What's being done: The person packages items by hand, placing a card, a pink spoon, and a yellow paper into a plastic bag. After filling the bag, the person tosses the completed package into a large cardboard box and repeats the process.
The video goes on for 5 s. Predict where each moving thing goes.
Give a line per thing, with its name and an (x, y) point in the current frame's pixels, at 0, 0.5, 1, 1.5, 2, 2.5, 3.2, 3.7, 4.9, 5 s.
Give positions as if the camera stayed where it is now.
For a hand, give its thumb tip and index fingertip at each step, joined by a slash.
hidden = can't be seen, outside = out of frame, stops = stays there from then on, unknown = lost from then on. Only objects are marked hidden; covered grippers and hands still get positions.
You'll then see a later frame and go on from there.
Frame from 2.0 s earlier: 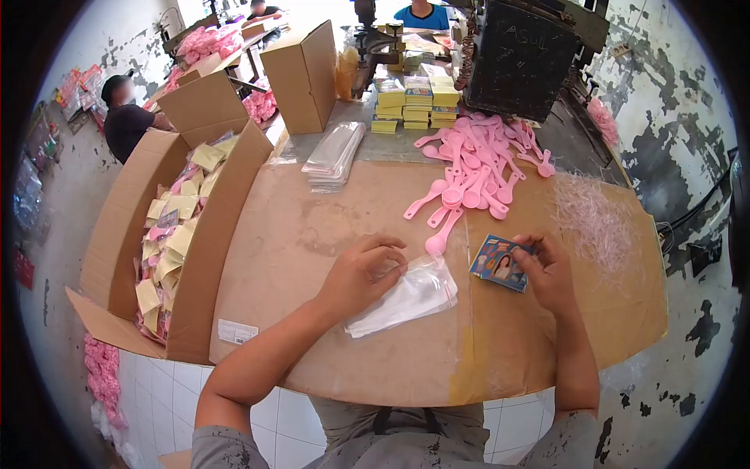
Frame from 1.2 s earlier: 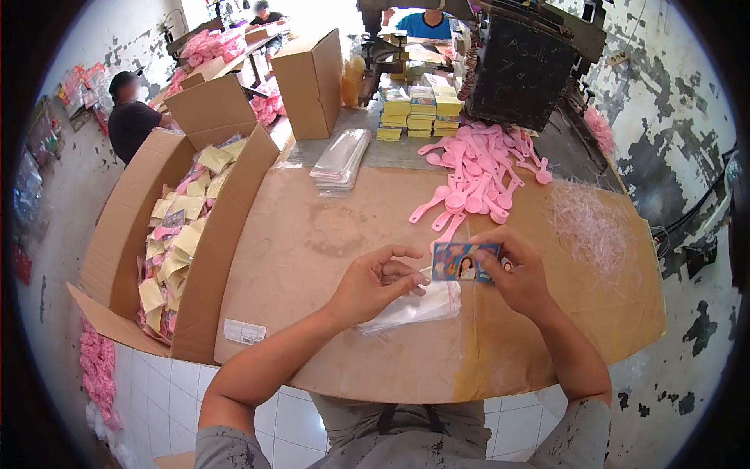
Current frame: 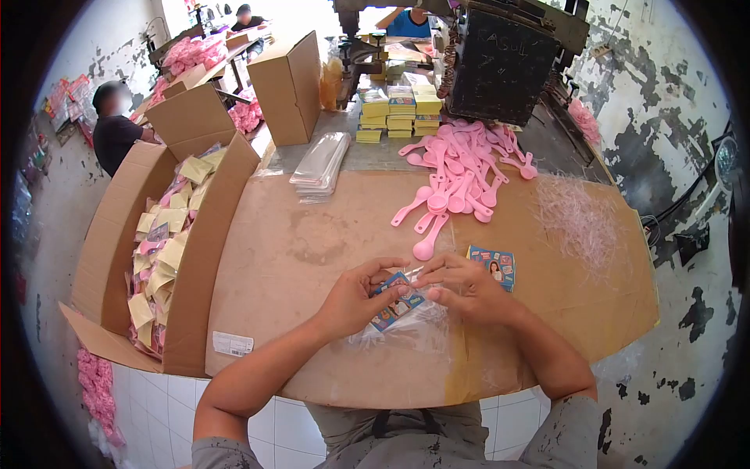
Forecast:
blue picture card with yellow back: (396, 301) (392, 302) (398, 281) (399, 302) (396, 318) (396, 317) (410, 324) (403, 323) (418, 296) (420, 296)
clear plastic bag: (394, 306) (389, 306) (390, 293) (395, 305) (398, 315) (397, 325) (409, 316) (405, 314) (418, 299) (421, 299)
pink plastic spoon: hidden hidden (458, 228) (438, 260) (433, 264) (399, 337) hidden hidden hidden (415, 323)
left hand: (404, 291)/(408, 266) (400, 291)/(404, 277) (406, 260)/(406, 243) (407, 287)/(410, 269) (409, 285)/(417, 269) (411, 299)/(428, 279) (405, 291)/(415, 263) (406, 297)/(413, 263) (397, 269)/(403, 247) (400, 273)/(408, 260)
right hand: (430, 291)/(425, 281) (465, 223)/(462, 207) (482, 219)/(478, 199) (462, 241)/(459, 217) (455, 251)/(455, 223) (435, 285)/(421, 285) (434, 262)/(427, 244) (432, 253)/(432, 244) (429, 278)/(418, 259) (434, 275)/(423, 261)

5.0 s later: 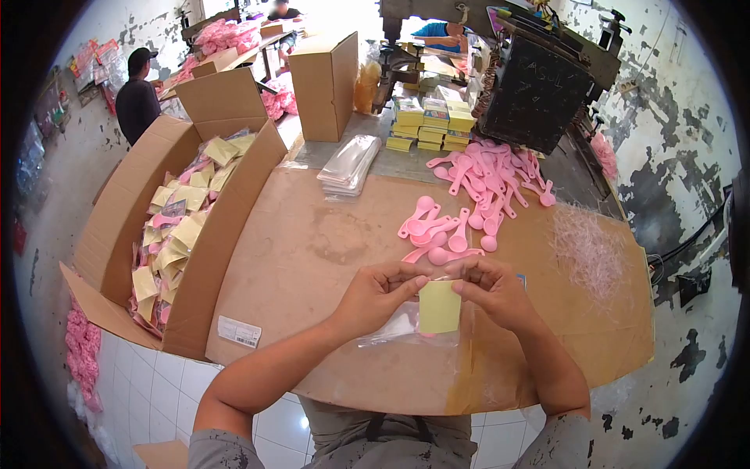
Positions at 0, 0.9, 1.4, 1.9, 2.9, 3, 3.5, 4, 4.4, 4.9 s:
blue picture card with yellow back: (439, 306) (438, 304) (377, 211) hidden hidden hidden hidden hidden hidden hidden
clear plastic bag: (439, 308) (438, 307) (377, 214) hidden hidden hidden hidden hidden hidden hidden
pink plastic spoon: (429, 332) (423, 333) (407, 240) (189, 176) stops
blue picture card with yellow back: (520, 280) (520, 280) (520, 280) (504, 287) (472, 288) (475, 279) (449, 304) (420, 309) (417, 302) (411, 319)
clear plastic bag: hidden hidden (402, 312) (411, 309) (411, 312) (411, 312) (420, 319) (415, 315) (408, 314) (407, 326)
pink plastic spoon: (459, 233) (459, 233) (459, 233) (459, 233) (459, 233) (459, 233) (459, 233) (459, 237) (447, 254) (446, 287)
left hand: (424, 281)/(431, 270) (419, 281)/(427, 272) (363, 232)/(368, 222) (416, 301)/(418, 274) (425, 296)/(422, 266) (425, 298)/(424, 267) (431, 316)/(439, 280) (429, 297)/(435, 277) (426, 288)/(430, 270) (426, 299)/(433, 285)
right hand: (455, 287)/(446, 272) (459, 282)/(452, 261) (483, 275)/(475, 251) (512, 280)/(513, 266) (483, 292)/(480, 267) (486, 282)/(487, 253) (465, 296)/(462, 279) (474, 246)/(463, 229) (470, 251)/(455, 240) (473, 275)/(449, 261)

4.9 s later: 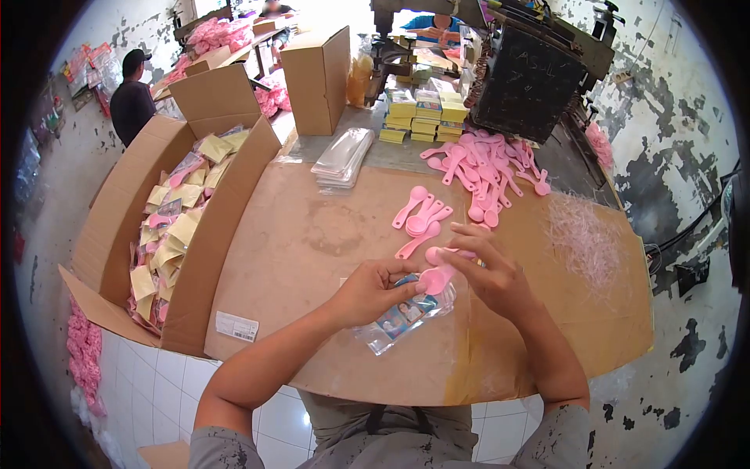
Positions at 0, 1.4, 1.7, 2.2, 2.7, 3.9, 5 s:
blue picture card with yellow back: (407, 308) (420, 332) (421, 334) (426, 317) (425, 305) (436, 299) hidden
clear plastic bag: (402, 315) (419, 323) (422, 324) (425, 318) (424, 307) (436, 303) hidden
pink plastic spoon: (441, 276) hidden hidden hidden (421, 330) (429, 328) hidden
left hand: (421, 288)/(427, 275) (418, 296)/(429, 263) (422, 303)/(437, 269) (419, 282)/(429, 252) (417, 273)/(422, 250) (416, 279)/(426, 267) (412, 287)/(415, 267)
right hand: (468, 263)/(443, 249) (441, 276)/(437, 261) (457, 254)/(459, 244) (608, 234)/(612, 213) (441, 287)/(432, 262) (455, 283)/(446, 257) (509, 274)/(509, 261)

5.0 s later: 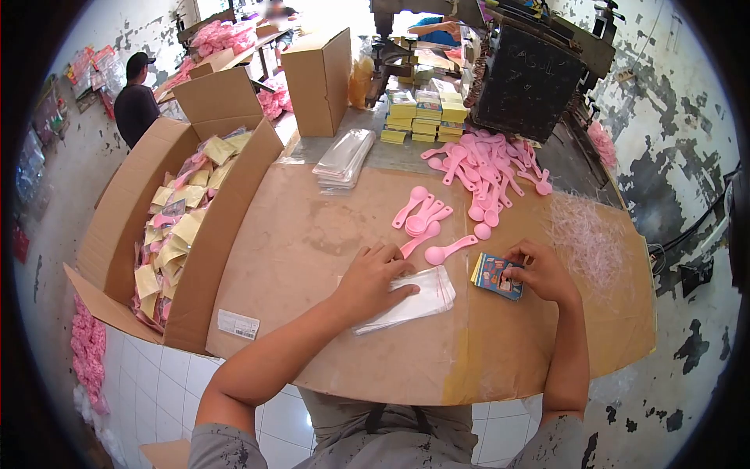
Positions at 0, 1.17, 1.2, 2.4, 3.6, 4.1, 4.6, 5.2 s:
blue picture card with yellow back: (500, 277) (466, 265) (466, 265) (407, 307) (400, 295) (405, 324) (412, 327) (422, 332)
clear plastic bag: (405, 298) (401, 305) (401, 305) (401, 314) (396, 300) (406, 318) (438, 299) (426, 319)
pink plastic spoon: (448, 250) (448, 250) (448, 250) (442, 252) (441, 268) (397, 324) (437, 307) hidden
left hand: (411, 286)/(413, 266) (414, 279)/(414, 260) (414, 280)/(415, 258) (420, 291)/(428, 269) (414, 277)/(420, 256) (422, 296)/(435, 285) (423, 332)/(443, 284) (421, 301)/(438, 282)
right hand: (508, 273)/(509, 261) (478, 267)/(477, 241) (478, 267)/(478, 240) (464, 259)/(454, 249) (479, 254)/(469, 250) (455, 292)/(430, 248) (464, 295)/(461, 285) (448, 280)/(443, 266)

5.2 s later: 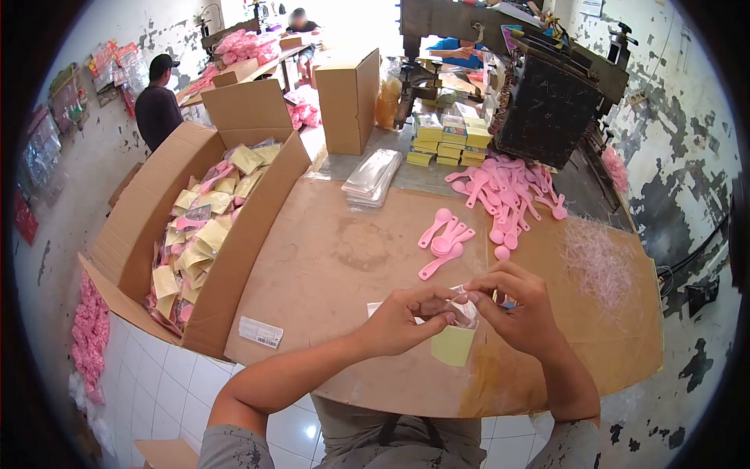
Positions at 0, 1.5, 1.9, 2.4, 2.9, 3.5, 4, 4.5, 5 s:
blue picture card with yellow back: (452, 344) (446, 328) (446, 324) (454, 321) (457, 323) (457, 321) (454, 322) (453, 308) (316, 188)
clear plastic bag: (454, 332) (446, 325) (446, 323) (454, 320) (457, 322) (459, 320) (454, 322) (454, 310) (322, 190)
pink plastic spoon: hidden hidden (446, 351) (450, 350) (454, 350) (454, 347) (449, 351) (453, 336) (349, 204)
left hand: (449, 316)/(465, 298) (443, 292)/(448, 269) (441, 289)/(447, 268) (446, 294)/(452, 277) (448, 296)/(454, 287) (440, 300)/(452, 293) (441, 300)/(450, 291) (440, 289)/(447, 273) (295, 203)/(305, 186)
right hand: (477, 297)/(473, 284) (623, 276)/(626, 249) (505, 305)/(502, 279) (472, 312)/(466, 298) (476, 300)/(472, 294) (480, 298)/(472, 294) (476, 302)/(470, 295) (468, 314)/(464, 296) (506, 293)/(504, 274)

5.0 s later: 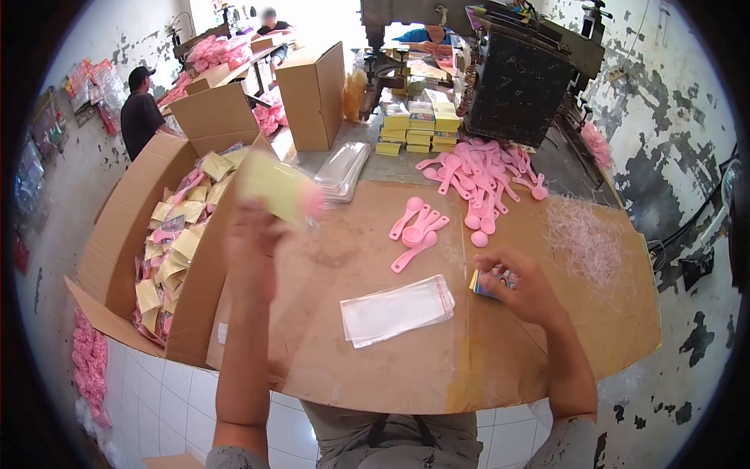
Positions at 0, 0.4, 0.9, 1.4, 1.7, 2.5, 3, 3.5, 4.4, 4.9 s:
blue picture card with yellow back: (497, 284) (498, 281) (497, 279) (499, 278) (483, 277) (448, 266) (448, 271) (444, 282) (412, 293) (396, 307)
left hand: (252, 205)/(263, 188) (394, 264)/(393, 241) (408, 298)/(410, 278) (403, 290)/(405, 281) (404, 289)/(405, 277) (405, 282)/(408, 270) (406, 281)/(409, 272) (409, 292)/(413, 279) (414, 300)/(420, 276) (409, 293)/(415, 274)
right hand: (482, 281)/(479, 261) (494, 287)/(492, 263) (503, 273)/(503, 260) (500, 278)/(500, 267) (491, 289)/(487, 262) (464, 266)/(455, 246) (465, 275)/(457, 256) (461, 283)/(451, 266) (438, 295)/(437, 280) (451, 287)/(441, 272)

